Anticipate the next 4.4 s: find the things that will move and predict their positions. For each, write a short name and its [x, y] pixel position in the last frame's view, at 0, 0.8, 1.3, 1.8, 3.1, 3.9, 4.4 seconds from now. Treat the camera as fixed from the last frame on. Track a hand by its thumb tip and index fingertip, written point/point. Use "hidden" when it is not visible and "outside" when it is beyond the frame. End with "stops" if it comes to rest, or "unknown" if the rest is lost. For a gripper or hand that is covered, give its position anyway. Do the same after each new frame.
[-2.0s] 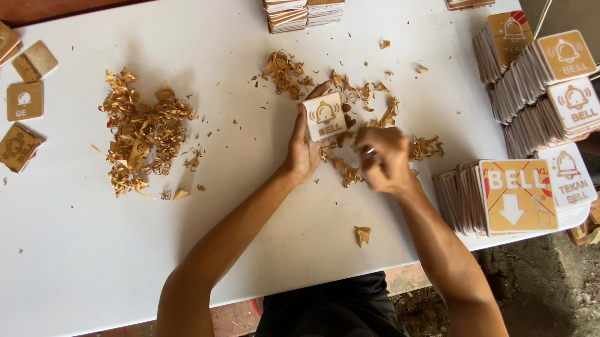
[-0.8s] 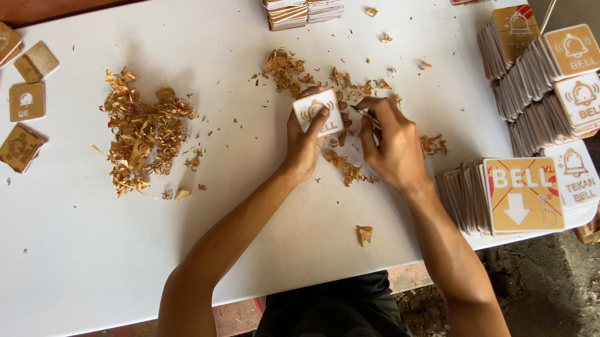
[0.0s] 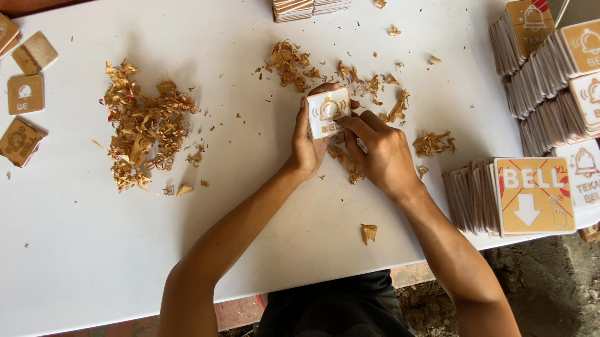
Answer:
white square BELL sign with gold bell icon: [329, 112] [330, 113] [323, 109] stops
left hand: [300, 100]/[333, 83] [300, 102]/[334, 84] [294, 98]/[325, 79] [294, 97]/[325, 81] [287, 97]/[317, 77] stops
right hand: [349, 132]/[340, 124] [349, 130]/[335, 121] [345, 135]/[335, 125] [340, 139]/[331, 132] [346, 130]/[334, 116] [336, 139]/[326, 128] [337, 137]/[326, 126]

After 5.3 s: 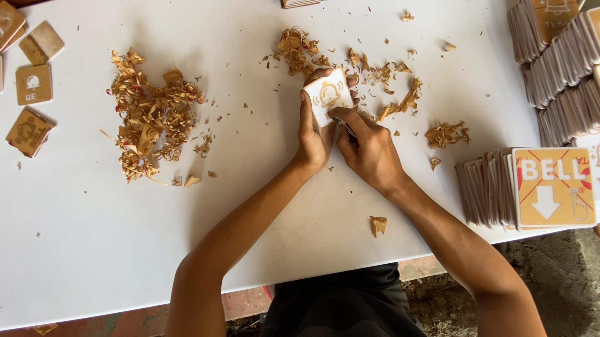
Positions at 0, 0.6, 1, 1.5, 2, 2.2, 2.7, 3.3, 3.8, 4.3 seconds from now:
small metal tweezer tool: [345, 127] [350, 126] [354, 133] [353, 135] [348, 127] [354, 123] [369, 112] [347, 138] [343, 144] [350, 139]
right hand: [342, 129]/[332, 115] [344, 127]/[334, 116] [346, 127]/[338, 123] [342, 130]/[335, 125] [345, 131]/[336, 118] [371, 115]/[365, 90] [365, 115]/[355, 97] [336, 146]/[331, 131] [344, 130]/[338, 132] [340, 134]/[342, 120]

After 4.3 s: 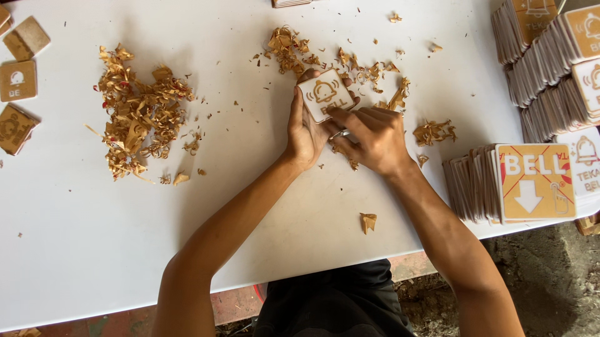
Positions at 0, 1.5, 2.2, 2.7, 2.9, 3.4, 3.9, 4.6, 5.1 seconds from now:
white square BELL sign with gold bell icon: [325, 95] [323, 96] [329, 97] [334, 102] [347, 110] outside outside stops
small metal tweezer tool: [339, 135] [351, 115] [393, 105] [352, 78] [446, 76] outside outside outside outside
left hand: [292, 87]/[317, 70] [297, 87]/[307, 78] [304, 97]/[310, 77] [327, 118]/[315, 91] [344, 132]/[330, 111] [361, 155]/[359, 126] [357, 150]/[354, 122] [360, 146]/[372, 127] [356, 136]/[365, 118]
right hand: [329, 130]/[332, 116] [331, 126]/[343, 95] [367, 104]/[375, 112] [334, 140]/[349, 104] [360, 164]/[356, 110] outside outside outside outside

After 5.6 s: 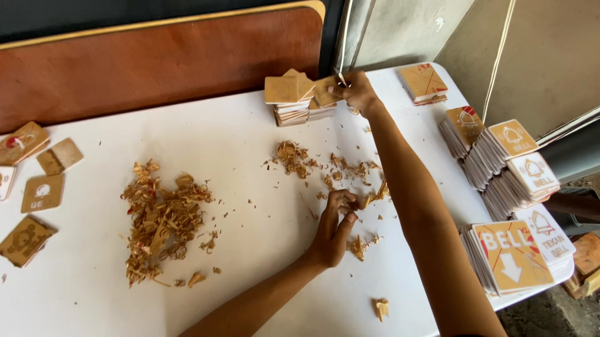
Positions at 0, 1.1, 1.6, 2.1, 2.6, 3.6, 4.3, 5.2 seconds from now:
square BELL sign covered in brown paper: [326, 91] [373, 50] [347, 133] [308, 180] [321, 192] [317, 193] [316, 194] [312, 191]
small metal tweezer tool: [341, 79] [381, 73] [368, 115] [339, 178] [339, 204] hidden [338, 217] hidden
left hand: [351, 213]/[353, 200] [352, 215]/[354, 205] [306, 181]/[313, 145] [273, 170]/[302, 151] [288, 178]/[314, 169] [289, 185]/[308, 171] [288, 186]/[309, 169] [283, 184]/[310, 169]
right hand: [323, 88]/[329, 83] [385, 45]/[387, 51] [338, 108]/[343, 85] [350, 179]/[338, 174] [333, 206]/[330, 200] [338, 217]/[316, 199] [331, 217]/[323, 209] [327, 223]/[314, 218]

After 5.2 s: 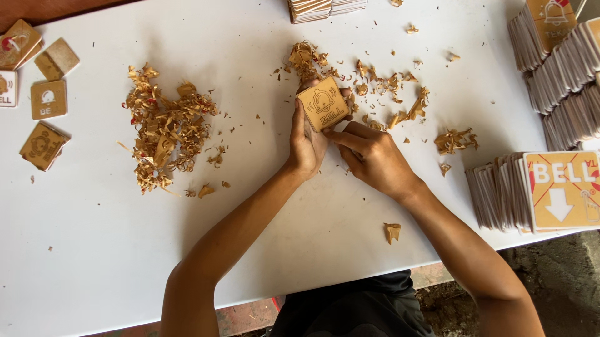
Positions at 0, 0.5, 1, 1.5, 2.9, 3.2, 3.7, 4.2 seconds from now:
square BELL sign covered in brown paper: [323, 104] [324, 104] [321, 103] [321, 101] [318, 100] [324, 101] [312, 98] [320, 100]
small metal tweezer tool: hidden hidden hidden hidden [335, 143] [339, 140] [354, 133] [340, 138]
left hand: [290, 94]/[325, 77] [292, 94]/[327, 80] [292, 91]/[323, 75] [294, 93]/[317, 75] [297, 104]/[304, 74] [302, 104]/[311, 75] [283, 97]/[298, 74] [296, 104]/[300, 74]
right hand: [339, 143]/[324, 137] [340, 144]/[329, 140] [337, 146]/[325, 142] [335, 143]/[322, 139] [330, 138]/[324, 134] [330, 136]/[328, 133] [347, 137]/[346, 120] [336, 140]/[330, 134]

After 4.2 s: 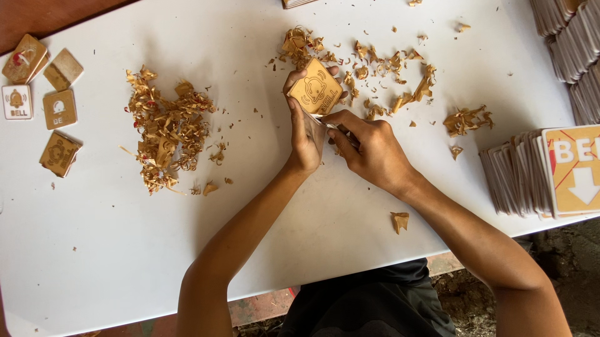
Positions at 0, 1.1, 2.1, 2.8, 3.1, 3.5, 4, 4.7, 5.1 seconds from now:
square BELL sign covered in brown paper: [315, 90] [325, 93] [342, 102] [340, 102] [348, 108] [330, 98] [330, 95] [330, 99] [339, 101]
small metal tweezer tool: [336, 129] [340, 118] [348, 117] [414, 91] [363, 117] [417, 82] [351, 123] [404, 87] [347, 125]
left hand: [289, 96]/[293, 64] [300, 97]/[315, 75] [315, 103]/[344, 77] [319, 98]/[341, 64] [336, 108]/[361, 74] [308, 95]/[331, 63] [301, 84]/[335, 62] [302, 88]/[333, 64] [320, 95]/[346, 69]
right hand: [332, 131]/[325, 125] [337, 125]/[332, 116] [338, 120]/[339, 113] [394, 93]/[387, 76] [355, 116]/[353, 105] [404, 84]/[399, 90] [338, 129]/[334, 111] [393, 85]/[393, 74] [341, 117]/[342, 107]

